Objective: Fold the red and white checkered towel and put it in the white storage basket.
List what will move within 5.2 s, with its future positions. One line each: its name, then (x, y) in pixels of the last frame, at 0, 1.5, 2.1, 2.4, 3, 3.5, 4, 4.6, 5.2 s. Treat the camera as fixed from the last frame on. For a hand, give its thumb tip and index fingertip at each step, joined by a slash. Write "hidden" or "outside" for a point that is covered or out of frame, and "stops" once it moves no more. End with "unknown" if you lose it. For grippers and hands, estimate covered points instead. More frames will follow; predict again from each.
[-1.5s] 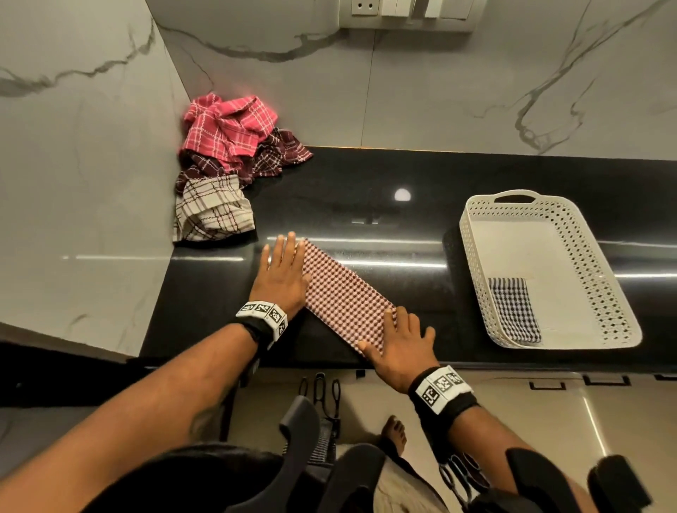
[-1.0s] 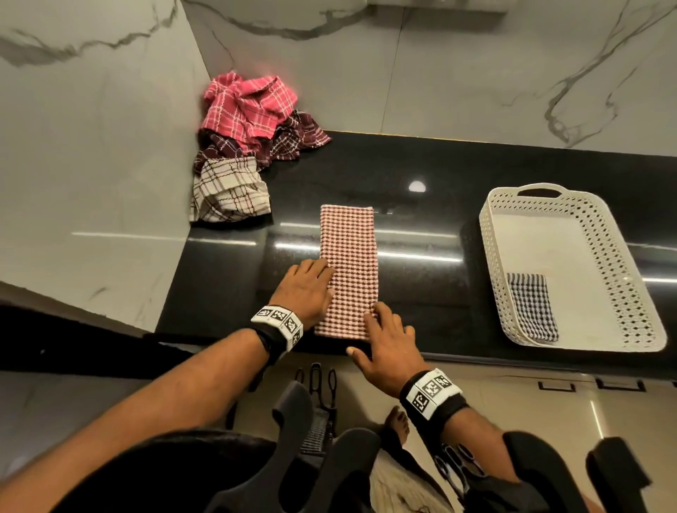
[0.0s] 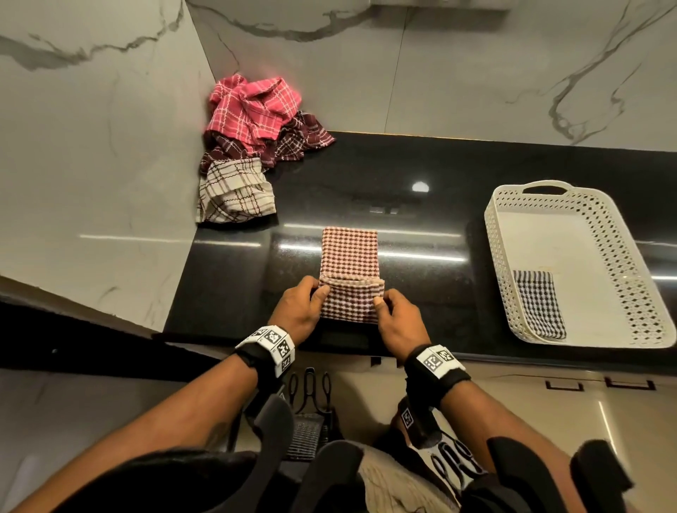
red and white checkered towel: (350, 275) (348, 275) (350, 304) (351, 286) (352, 279) (354, 278) (373, 283) (477, 293) (562, 295)
left hand: (326, 288)/(320, 295) (346, 333)/(339, 282) (314, 353)/(336, 316) (335, 292)/(329, 286) (330, 265)/(318, 262) (349, 290)/(350, 260) (362, 280)/(350, 269) (476, 262)/(462, 259) (547, 267)/(540, 257)
right hand: (377, 298)/(379, 309) (346, 338)/(357, 280) (376, 347)/(361, 315) (371, 301)/(371, 292) (379, 269)/(385, 278) (351, 298)/(362, 265) (373, 296)/(381, 292) (475, 300)/(479, 278) (573, 305)/(567, 308)

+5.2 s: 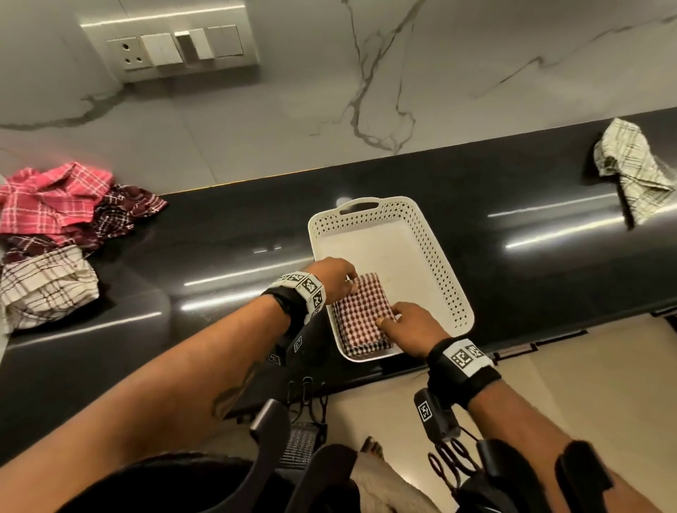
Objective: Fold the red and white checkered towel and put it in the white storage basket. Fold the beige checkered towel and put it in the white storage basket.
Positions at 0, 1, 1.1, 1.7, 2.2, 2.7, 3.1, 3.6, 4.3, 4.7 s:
red and white checkered towel: (363, 312) (351, 323) stops
beige checkered towel: (48, 286) (48, 286) (48, 286) (51, 282) (70, 304) (123, 379) (144, 371) (146, 396) (133, 322) (36, 220)
left hand: (356, 285)/(354, 275) (269, 255)/(273, 256) (232, 263)/(237, 263) (37, 321)/(48, 293) (57, 333)/(69, 324) (102, 350)/(118, 330) (117, 327)/(130, 294) (117, 379)/(114, 318) outside outside
right hand: (378, 317)/(383, 319) (324, 317)/(323, 288) (290, 306)/(294, 283) (170, 372)/(167, 329) (168, 375)/(168, 331) (156, 338)/(160, 342) (147, 377)/(149, 333) (105, 326)/(115, 330) (229, 278)/(228, 285) (146, 90)/(110, 72)

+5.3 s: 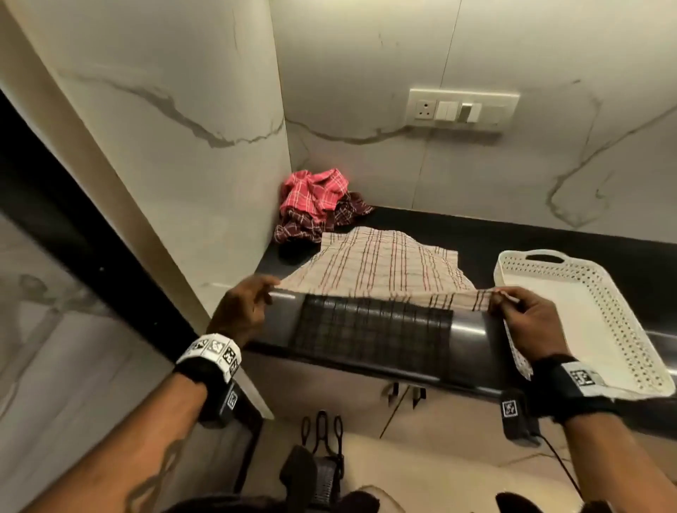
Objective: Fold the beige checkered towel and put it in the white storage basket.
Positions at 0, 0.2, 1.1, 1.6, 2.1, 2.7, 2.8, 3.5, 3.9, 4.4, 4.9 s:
beige checkered towel: (383, 270) (385, 305) (381, 312) (373, 318) (370, 311) (372, 316) (372, 316) (372, 316) (372, 316) (373, 317) (372, 308)
left hand: (259, 294)/(276, 284) (276, 346)/(286, 340) (303, 263)/(306, 264) (301, 271)/(302, 273) (311, 264)/(313, 254) (318, 303)/(308, 278) (321, 301)/(308, 277) (319, 327)/(308, 300) (350, 345)/(343, 315) (315, 327)/(304, 315) (311, 304)/(311, 300)
right hand: (492, 299)/(487, 297) (487, 357)/(478, 349) (473, 282)/(472, 282) (459, 284)/(458, 285) (437, 272)/(445, 265) (420, 308)/(448, 291) (419, 307)/(446, 289) (428, 331)/(453, 315) (384, 356)/(403, 327) (421, 348)/(445, 336) (389, 301)/(407, 296)

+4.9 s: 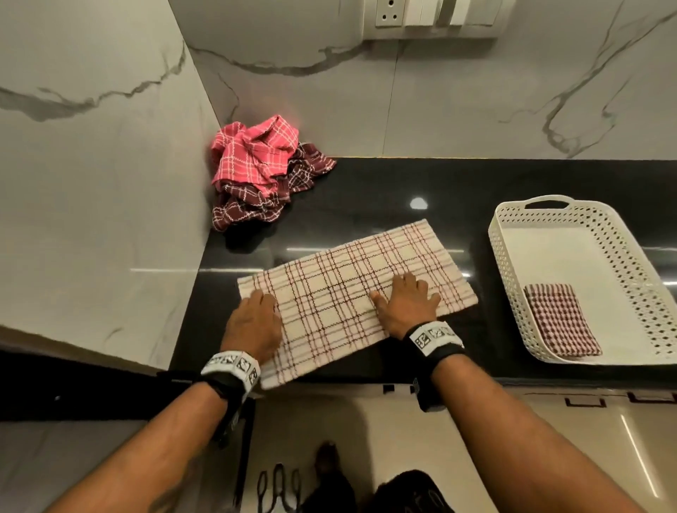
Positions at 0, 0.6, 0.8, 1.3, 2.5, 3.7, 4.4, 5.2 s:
beige checkered towel: (352, 299) (364, 282) (364, 283) (370, 290) (368, 304) (367, 303) (374, 306) (373, 340)
left hand: (277, 312)/(275, 306) (348, 373)/(348, 353) (335, 395)/(328, 362) (319, 385)/(318, 372) (321, 257)/(321, 255) (344, 301)/(333, 268) (359, 329)/(357, 290) (312, 395)/(331, 353)
right hand: (372, 293)/(393, 279) (378, 281)/(385, 254) (388, 350)/(395, 322) (442, 396)/(426, 377) (418, 257)/(416, 258) (381, 299)/(395, 267) (397, 333)/(404, 297) (432, 392)/(416, 347)

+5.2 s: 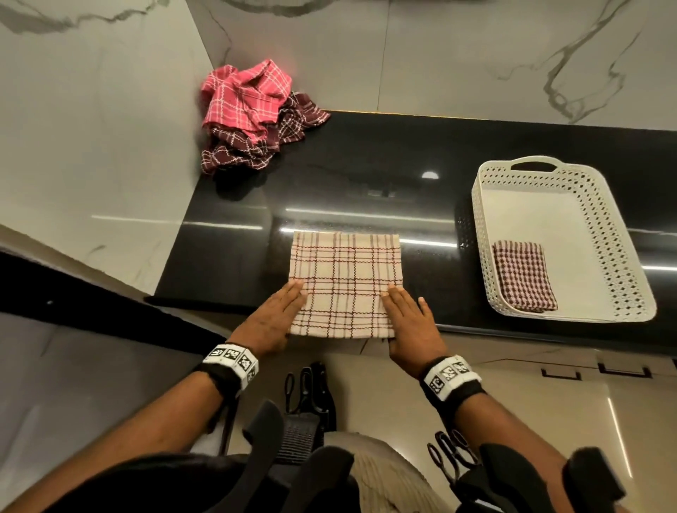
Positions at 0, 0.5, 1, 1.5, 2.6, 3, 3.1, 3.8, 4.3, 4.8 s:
beige checkered towel: (345, 285) (341, 273) (343, 271) (342, 268) (337, 275) (334, 275) (333, 275) (339, 259) stops
left hand: (284, 329)/(303, 292) (295, 261)/(289, 266) (297, 251)/(286, 257) (330, 282)/(322, 250) (313, 314)/(323, 280) (303, 318)/(324, 282) (305, 319)/(325, 283) (321, 249)/(312, 255) (318, 242)/(307, 239) (336, 265)/(335, 232)
right hand: (393, 333)/(383, 292) (395, 268)/(392, 278) (394, 263)/(398, 271) (330, 281)/(346, 250) (350, 328)/(364, 320) (355, 338)/(341, 278) (358, 330)/(342, 279) (358, 262)/(359, 270) (362, 246)/(371, 259) (337, 267)/(355, 237)

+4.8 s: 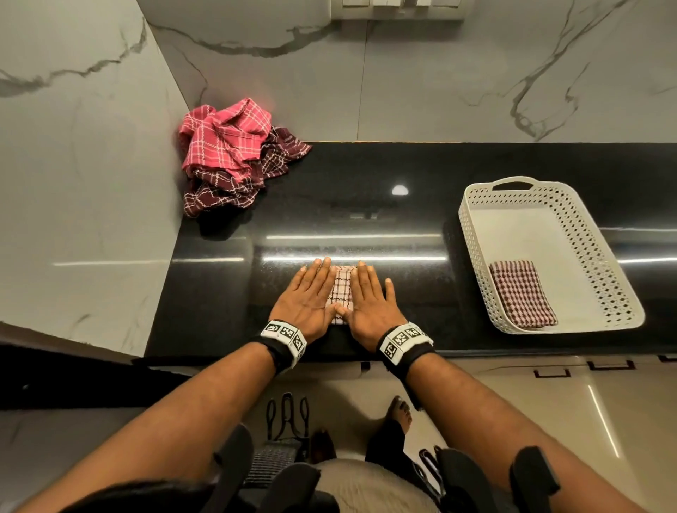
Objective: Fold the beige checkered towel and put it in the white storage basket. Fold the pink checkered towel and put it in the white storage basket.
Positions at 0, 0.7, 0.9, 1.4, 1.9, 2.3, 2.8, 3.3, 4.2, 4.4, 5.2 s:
beige checkered towel: (342, 293) (343, 312) (350, 317) (548, 277) (596, 288) (581, 295) (588, 299) stops
pink checkered towel: (225, 136) (225, 136) (225, 136) (225, 136) (225, 136) (225, 136) (225, 136) (225, 136) (225, 132) (223, 128) (311, 249)
left hand: (339, 302)/(333, 267) (342, 324)/(328, 283) (359, 311)/(343, 306) (537, 248)/(531, 251) (585, 270)/(565, 259) (575, 280)/(557, 268) (577, 277)/(569, 265) (434, 197)/(436, 197) (204, 169)/(198, 153) (195, 138)/(201, 129) (321, 200)/(315, 198)
right hand: (339, 304)/(353, 271) (355, 324)/(370, 313) (365, 327)/(373, 316) (575, 294)/(572, 288) (631, 300)/(633, 299) (615, 306)/(614, 309) (622, 304)/(624, 305) (473, 245)/(473, 252) (307, 299)/(303, 257) (304, 299)/(302, 258) (380, 247)/(390, 254)

